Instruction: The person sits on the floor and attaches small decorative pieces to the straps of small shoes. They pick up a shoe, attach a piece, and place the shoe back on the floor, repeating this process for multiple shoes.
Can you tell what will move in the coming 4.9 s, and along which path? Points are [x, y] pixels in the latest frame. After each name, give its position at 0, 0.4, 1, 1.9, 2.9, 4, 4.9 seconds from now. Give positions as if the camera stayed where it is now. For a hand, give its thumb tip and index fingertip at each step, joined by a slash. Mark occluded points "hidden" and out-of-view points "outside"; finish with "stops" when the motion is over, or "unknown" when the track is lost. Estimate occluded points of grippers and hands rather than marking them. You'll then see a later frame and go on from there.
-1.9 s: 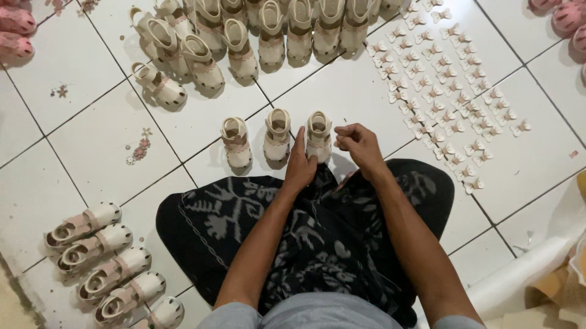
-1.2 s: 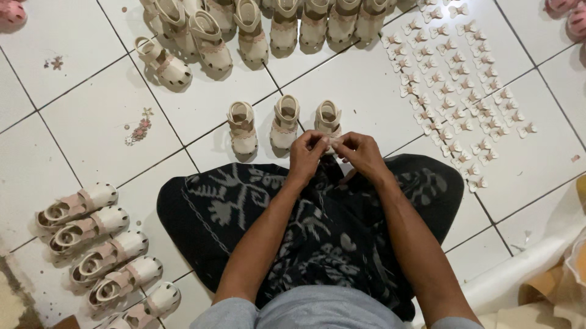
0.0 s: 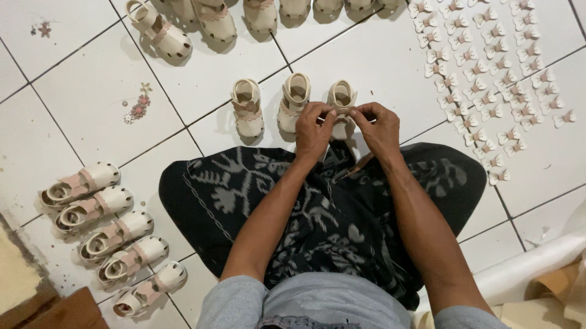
small cream sandal: [342, 107] [342, 107] [342, 112] [331, 184] [327, 183] [357, 142] [337, 93]
small bow decoration: [342, 111] [343, 111] [344, 113] [339, 177] [338, 177] [367, 142] [338, 89]
left hand: [334, 112]/[331, 110] [335, 111]/[332, 109] [326, 116]/[326, 113] [303, 146]/[343, 151] [298, 155]/[333, 153] [327, 153]/[326, 137] [296, 137]/[283, 105]
right hand: [353, 111]/[357, 111] [353, 111]/[357, 111] [344, 131]/[361, 122] [348, 211]/[338, 189] [341, 202]/[335, 188] [351, 167]/[386, 130] [496, 169]/[509, 162]

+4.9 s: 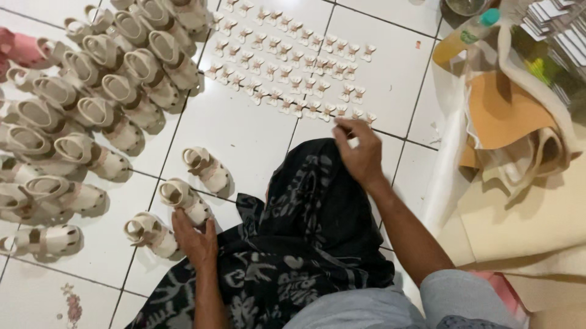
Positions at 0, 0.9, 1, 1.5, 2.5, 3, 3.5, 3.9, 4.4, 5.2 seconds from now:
small cream sandal: [186, 202] [186, 202] [186, 202] [186, 202] [193, 198] [202, 200] [192, 205] stops
small bow decoration: [368, 120] [370, 129] [371, 131] [333, 139] [232, 200] [221, 206] [207, 208] [201, 207] [206, 212] [211, 215]
left hand: [211, 220]/[179, 209] [215, 219]/[184, 211] [216, 219]/[185, 212] [219, 222]/[188, 214] [198, 198]/[170, 197] [212, 223]/[198, 215] [200, 216]/[199, 215] [192, 216]/[191, 214] [201, 217]/[204, 216] [201, 219]/[200, 216]
right hand: [338, 133]/[340, 122] [376, 134]/[375, 126] [376, 137]/[378, 131] [333, 135]/[334, 132] [235, 204]/[234, 192] [227, 207]/[222, 200] [211, 206]/[212, 203] [206, 202]/[209, 197] [208, 213]/[208, 207] [212, 216]/[211, 213]

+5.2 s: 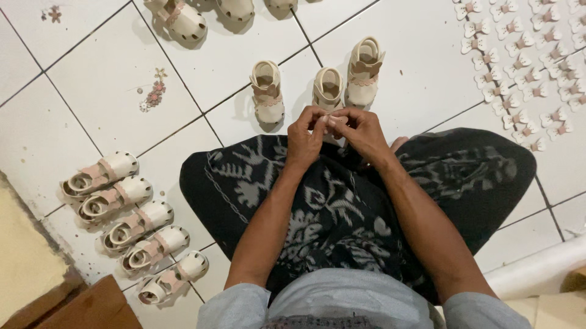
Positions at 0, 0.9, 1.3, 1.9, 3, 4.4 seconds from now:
small cream sandal: [328, 96] [328, 96] [328, 96] [328, 96] [333, 148] [349, 168]
small bow decoration: [331, 119] [332, 106] [331, 104] [331, 103] [342, 145] [358, 159]
left hand: [326, 116]/[325, 112] [324, 108]/[323, 105] [322, 107]/[320, 105] [322, 104]/[319, 102] [303, 129]/[340, 127] [323, 141]/[354, 142]
right hand: [333, 121]/[331, 117] [342, 106]/[344, 105] [341, 106]/[344, 104] [341, 104]/[343, 103] [361, 176]/[365, 138] [359, 178]/[361, 169]

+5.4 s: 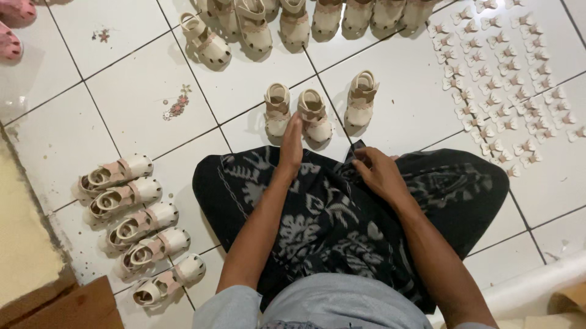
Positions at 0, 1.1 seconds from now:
left hand: [297, 121]/[299, 111] [322, 147]/[310, 121]
right hand: [355, 162]/[359, 153] [344, 147]/[354, 126]

